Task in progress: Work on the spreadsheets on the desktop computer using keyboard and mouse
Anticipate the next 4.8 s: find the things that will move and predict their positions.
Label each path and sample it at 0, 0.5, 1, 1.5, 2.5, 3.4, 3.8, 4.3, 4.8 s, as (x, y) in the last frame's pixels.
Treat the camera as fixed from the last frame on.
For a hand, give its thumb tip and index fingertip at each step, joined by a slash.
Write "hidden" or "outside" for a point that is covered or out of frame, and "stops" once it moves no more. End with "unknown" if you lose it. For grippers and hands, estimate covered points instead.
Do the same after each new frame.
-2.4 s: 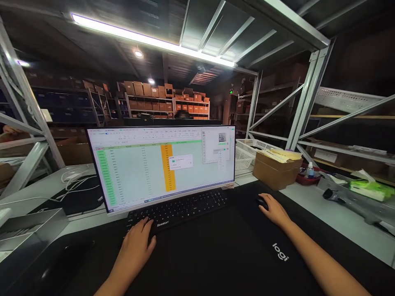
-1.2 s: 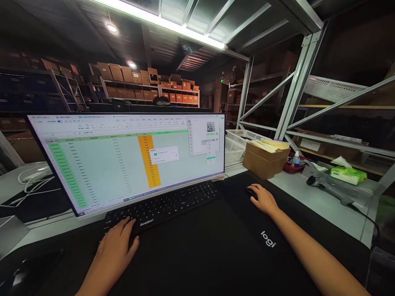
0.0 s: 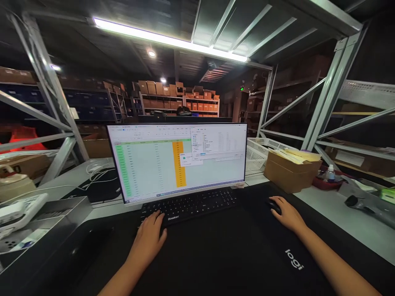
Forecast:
right hand: (273, 209)/(268, 199) (272, 209)/(267, 199) (271, 209)/(267, 200) (269, 206)/(267, 195) (223, 203)/(224, 193) (269, 206)/(268, 197) (273, 207)/(269, 198) stops

